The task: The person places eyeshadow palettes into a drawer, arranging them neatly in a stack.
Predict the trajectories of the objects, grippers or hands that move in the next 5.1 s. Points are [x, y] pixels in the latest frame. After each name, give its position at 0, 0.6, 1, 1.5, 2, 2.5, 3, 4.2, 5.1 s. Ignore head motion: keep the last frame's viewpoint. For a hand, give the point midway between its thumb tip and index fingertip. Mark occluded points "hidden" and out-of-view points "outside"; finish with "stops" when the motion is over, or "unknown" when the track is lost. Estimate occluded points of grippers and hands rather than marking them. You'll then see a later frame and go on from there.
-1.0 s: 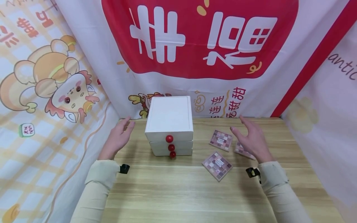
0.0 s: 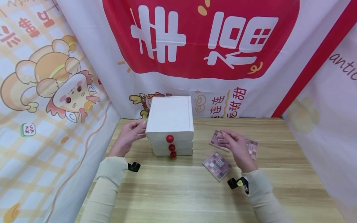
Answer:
white drawer with red knob: [170, 136] [170, 136] [170, 136] [170, 136] [170, 136] [170, 137] [170, 137] [170, 141] [170, 149]
right hand: [218, 132] [205, 137] [193, 140] [180, 145] [171, 144] [168, 140] [168, 139] [167, 149] [166, 163]

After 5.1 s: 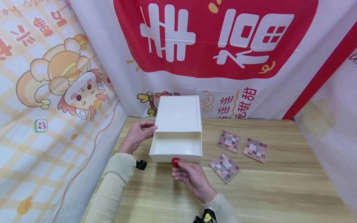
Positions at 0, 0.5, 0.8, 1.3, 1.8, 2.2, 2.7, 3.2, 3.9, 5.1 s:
right hand: [173, 162] [173, 170] [173, 173] [173, 172] [174, 177] [180, 181] [190, 179] [205, 173] [221, 169] [227, 172]

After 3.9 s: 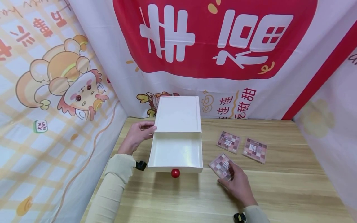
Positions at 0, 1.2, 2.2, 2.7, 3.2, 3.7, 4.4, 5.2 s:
square pink eyeshadow palette: [224, 168] [224, 168] [227, 155] [227, 148] [223, 142] [209, 140] [189, 143] [177, 148]
right hand: [221, 169] [227, 172] [231, 161] [231, 156] [228, 150] [216, 146] [196, 145] [182, 147]

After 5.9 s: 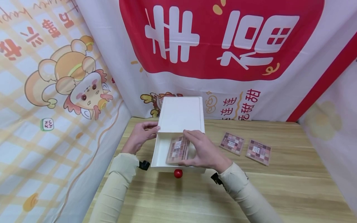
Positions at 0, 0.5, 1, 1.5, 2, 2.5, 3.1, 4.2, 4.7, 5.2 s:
right hand: [179, 147] [186, 143] [198, 140] [210, 139] [218, 139] [225, 139] [231, 141] [233, 145] stops

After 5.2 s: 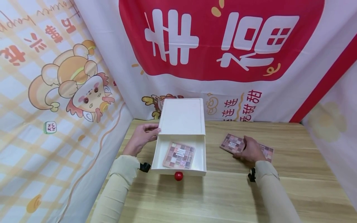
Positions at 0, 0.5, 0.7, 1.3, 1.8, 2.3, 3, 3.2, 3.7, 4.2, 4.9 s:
square pink eyeshadow palette: [233, 144] [233, 140] [233, 139] [232, 134] [228, 130] [225, 129] [210, 134] [205, 135] [196, 140] [188, 146] [182, 152]

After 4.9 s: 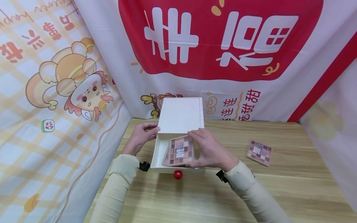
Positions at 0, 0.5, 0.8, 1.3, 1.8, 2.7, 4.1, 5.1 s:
right hand: [185, 149] [184, 149] [184, 149] [190, 145] [204, 141] [227, 139] [251, 144] [259, 151]

